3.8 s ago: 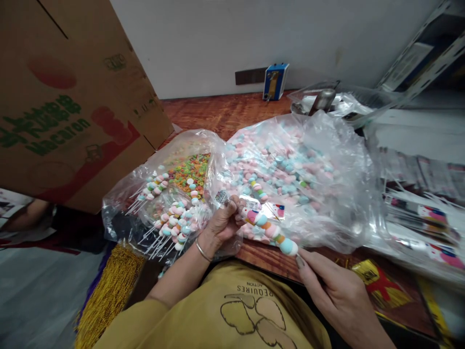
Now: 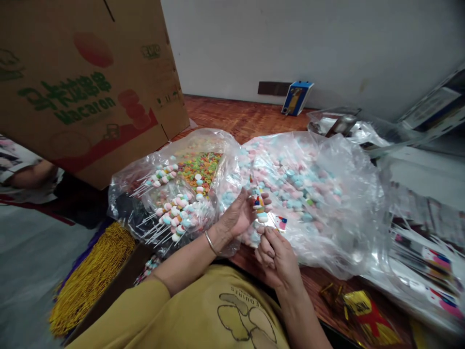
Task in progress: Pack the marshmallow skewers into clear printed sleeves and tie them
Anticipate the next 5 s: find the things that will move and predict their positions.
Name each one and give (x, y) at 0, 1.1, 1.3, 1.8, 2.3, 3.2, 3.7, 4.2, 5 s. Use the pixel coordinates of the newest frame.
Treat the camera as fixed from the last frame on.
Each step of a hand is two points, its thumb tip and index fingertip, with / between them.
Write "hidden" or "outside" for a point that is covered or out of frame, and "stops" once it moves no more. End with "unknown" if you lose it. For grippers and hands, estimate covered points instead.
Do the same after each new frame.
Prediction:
pastel marshmallow skewer: (260, 208) (255, 214) (259, 213) (272, 217) (276, 216) (300, 233) (329, 252) (338, 254) (308, 239)
clear printed sleeve: (258, 194) (248, 200) (253, 200) (268, 206) (272, 206) (299, 218) (332, 237) (339, 242) (306, 228)
left hand: (248, 185)/(259, 190) (260, 191)/(260, 194) (263, 191)/(265, 195) (282, 202)/(277, 215) (285, 196)/(283, 202) (303, 205)/(305, 218) (360, 245)/(333, 244) (369, 267)/(358, 268) (334, 230)/(321, 231)
right hand: (265, 227)/(256, 232) (263, 234)/(263, 233) (268, 236)/(264, 240) (277, 240)/(273, 249) (280, 243)/(274, 244) (305, 266)/(290, 271) (327, 287)/(319, 281) (347, 294)/(332, 285) (316, 282)/(315, 274)

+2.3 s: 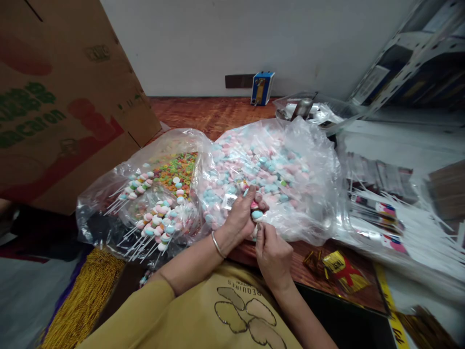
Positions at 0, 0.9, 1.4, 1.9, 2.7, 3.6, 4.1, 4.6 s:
pastel marshmallow skewer: (252, 204) (275, 214) (300, 225) (307, 224) (282, 218) (281, 216) (283, 219) (284, 219)
clear printed sleeve: (247, 195) (271, 201) (300, 211) (305, 214) (278, 208) (279, 210) (283, 214) (284, 214)
left hand: (255, 183)/(256, 188) (273, 188)/(277, 200) (321, 212)/(303, 217) (329, 229)/(325, 232) (299, 204)/(292, 208) (286, 201)/(290, 202) (294, 205)/(300, 214) (304, 203)/(297, 204)
right hand: (260, 227)/(256, 230) (282, 242)/(272, 251) (303, 256)/(297, 252) (319, 258)/(308, 253) (294, 254)/(294, 248) (294, 251)/(287, 247) (293, 246)/(283, 254) (292, 249)/(283, 253)

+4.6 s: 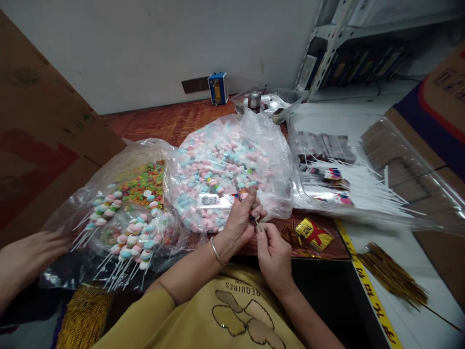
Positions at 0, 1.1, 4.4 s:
pastel marshmallow skewer: (248, 204) (249, 199) (240, 173)
clear printed sleeve: (245, 199) (248, 196) (240, 171)
left hand: (255, 184)/(255, 187) (262, 211)/(258, 209) (254, 195)/(253, 194)
right hand: (260, 229)/(255, 235) (257, 222)/(256, 221) unknown

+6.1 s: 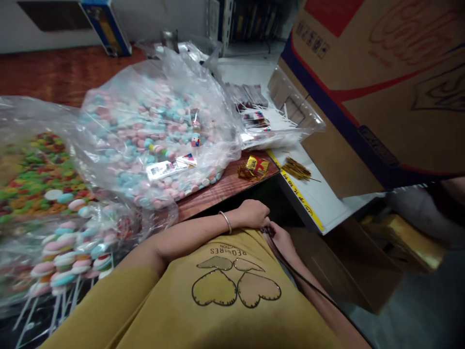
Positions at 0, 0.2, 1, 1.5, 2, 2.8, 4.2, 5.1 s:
white power bank with black cable: (266, 229) (267, 230) (269, 228) (269, 229) (277, 229) (334, 195) hidden hidden
left hand: (267, 220)/(263, 222) (269, 219)/(265, 219) (261, 183)/(256, 189) (249, 184)/(244, 190) (251, 183)/(245, 189) (254, 182)/(244, 189) (217, 171)/(215, 180) (172, 145)/(171, 147)
right hand: (260, 235)/(262, 234) (259, 232)/(257, 226) (257, 227)/(257, 213) (269, 230)/(264, 224) (270, 235)/(270, 221) (319, 203)/(336, 198) (251, 137)/(238, 137) (198, 149)/(202, 160)

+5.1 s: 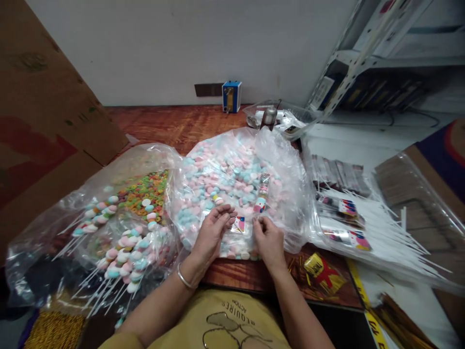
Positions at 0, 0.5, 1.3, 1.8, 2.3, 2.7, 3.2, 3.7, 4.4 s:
pastel marshmallow skewer: (262, 197) (260, 192) (242, 199) (242, 207) (241, 210) (241, 215) (234, 228) (237, 214) (265, 232)
clear printed sleeve: (262, 195) (260, 192) (241, 199) (242, 207) (241, 210) (241, 215) (234, 227) (236, 214) (265, 231)
left hand: (232, 212)/(230, 207) (252, 218)/(257, 219) (255, 221)/(257, 223) (262, 229)/(262, 238) (258, 231)/(257, 232) (258, 239)/(253, 234) (257, 250)/(252, 249) (248, 241)/(240, 242) (253, 242)/(250, 250)
right hand: (254, 218)/(253, 229) (253, 231)/(249, 238) (257, 240)/(251, 238) (259, 241)/(265, 228) (259, 246)/(261, 230) (261, 251)/(252, 242) (258, 250)/(249, 247) (316, 289)/(315, 285) (308, 270)/(303, 270)

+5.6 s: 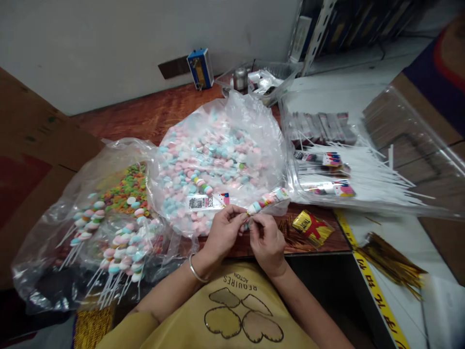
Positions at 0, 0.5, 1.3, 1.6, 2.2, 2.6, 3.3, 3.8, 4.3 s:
pastel marshmallow skewer: (267, 201) (265, 193) (254, 221) (241, 232) (250, 225) (236, 247) (242, 232) (249, 221) (247, 218)
clear printed sleeve: (267, 201) (265, 193) (254, 221) (241, 232) (250, 225) (236, 247) (242, 232) (249, 221) (247, 218)
gold twist tie: (246, 217) (247, 212) (245, 219) (260, 217) (248, 218) (240, 219) (260, 209) (266, 202) (266, 201)
left hand: (249, 215)/(247, 217) (248, 212)/(245, 213) (249, 218)/(245, 220) (238, 227)/(242, 225) (237, 221)/(261, 222) (238, 201)/(256, 220) (233, 216)/(252, 210) (252, 255)/(251, 217) (242, 240)/(244, 207)
right hand: (252, 221)/(249, 219) (251, 218)/(249, 220) (251, 221)/(250, 228) (265, 223)/(259, 223) (246, 236)/(244, 240) (241, 224)/(238, 216) (258, 207)/(261, 213) (265, 202)/(267, 207) (266, 203)/(267, 208)

